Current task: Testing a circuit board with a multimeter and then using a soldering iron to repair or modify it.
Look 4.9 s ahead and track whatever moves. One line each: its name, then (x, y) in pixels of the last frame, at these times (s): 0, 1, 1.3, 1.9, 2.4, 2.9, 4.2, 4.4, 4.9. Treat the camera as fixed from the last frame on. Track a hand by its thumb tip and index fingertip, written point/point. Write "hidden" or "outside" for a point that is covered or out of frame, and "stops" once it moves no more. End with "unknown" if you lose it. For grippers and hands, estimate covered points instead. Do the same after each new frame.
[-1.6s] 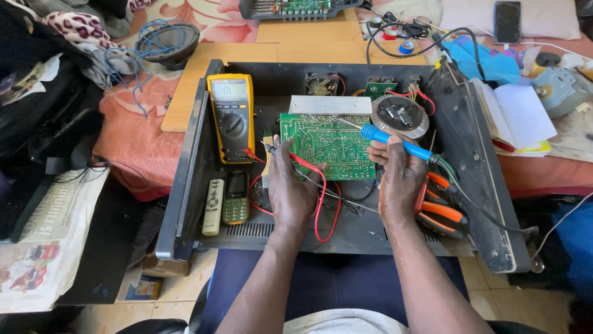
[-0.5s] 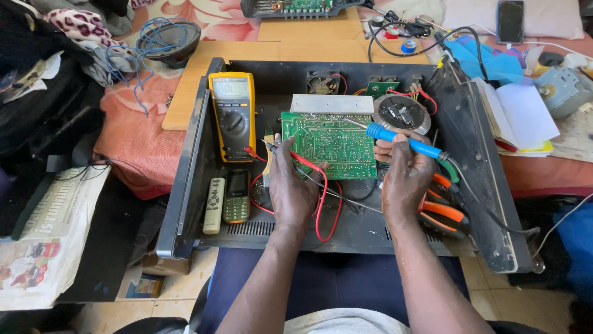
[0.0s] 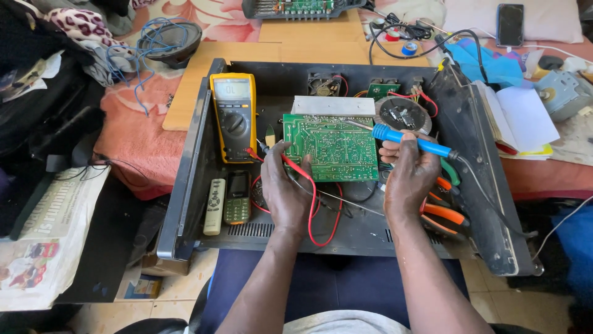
blue soldering iron: (403, 139) (395, 134) (393, 133) (396, 135) (403, 132) (396, 122) (392, 135) stops
right hand: (410, 138)/(403, 133) (403, 136)/(397, 132) (398, 133)/(393, 128) (400, 134)/(394, 128) (410, 132)/(404, 125) (406, 121)/(396, 117) (403, 134)/(390, 135) stops

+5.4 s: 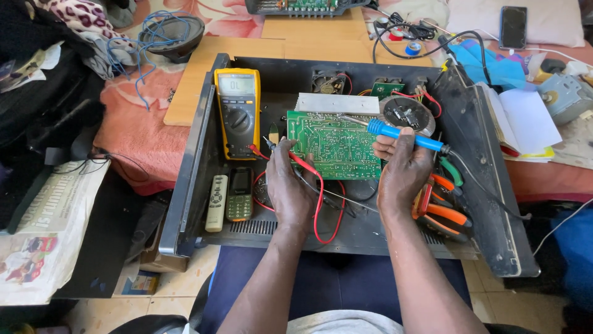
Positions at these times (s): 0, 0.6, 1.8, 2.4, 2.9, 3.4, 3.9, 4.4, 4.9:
blue soldering iron: (397, 134) (399, 134) (399, 135) (400, 135) (400, 136) (409, 138) (400, 136) stops
right hand: (408, 132)/(395, 134) (409, 133)/(397, 133) (411, 135)/(399, 134) (410, 133)/(399, 132) (411, 136)/(401, 134) (420, 137)/(409, 135) (411, 135)/(398, 134) stops

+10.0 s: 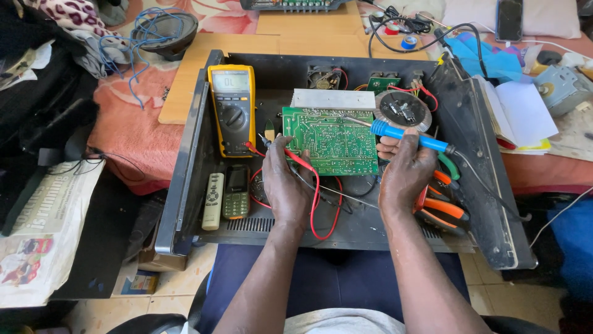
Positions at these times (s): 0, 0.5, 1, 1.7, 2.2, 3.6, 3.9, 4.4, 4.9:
blue soldering iron: (401, 135) (402, 121) (398, 106) (396, 116) (399, 126) (413, 135) (405, 133) stops
red and black multimeter probes: (294, 158) (294, 157) (293, 157) (294, 157) (293, 157) (310, 161) (297, 159) stops
left hand: (304, 154)/(289, 139) (304, 155)/(289, 139) (306, 155)/(289, 139) (305, 155)/(288, 138) (306, 155)/(290, 139) (317, 151)/(314, 142) (307, 154)/(293, 137) stops
right hand: (412, 135)/(400, 135) (414, 121)/(402, 118) (410, 104)/(405, 98) (408, 114)/(395, 113) (413, 125)/(402, 123) (428, 134)/(416, 132) (414, 131)/(405, 130) (410, 136)/(407, 135) (407, 134)/(401, 132)

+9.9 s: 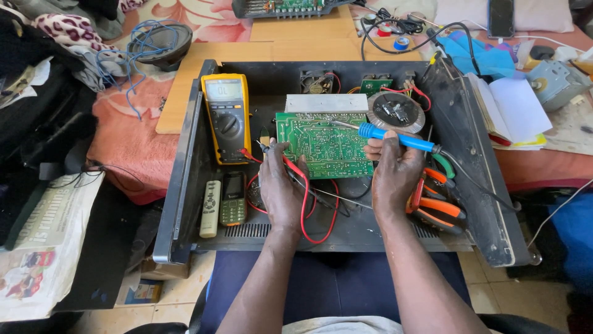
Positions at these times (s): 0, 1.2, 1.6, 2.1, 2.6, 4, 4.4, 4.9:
blue soldering iron: (388, 136) (395, 137) (398, 137) (404, 138) (398, 138) (408, 138) (409, 138) (392, 139)
right hand: (392, 136)/(390, 134) (399, 136)/(395, 133) (401, 137)/(399, 135) (405, 138)/(402, 135) (402, 137)/(399, 135) (409, 137)/(405, 134) (410, 138)/(407, 135) (394, 136)/(389, 137)

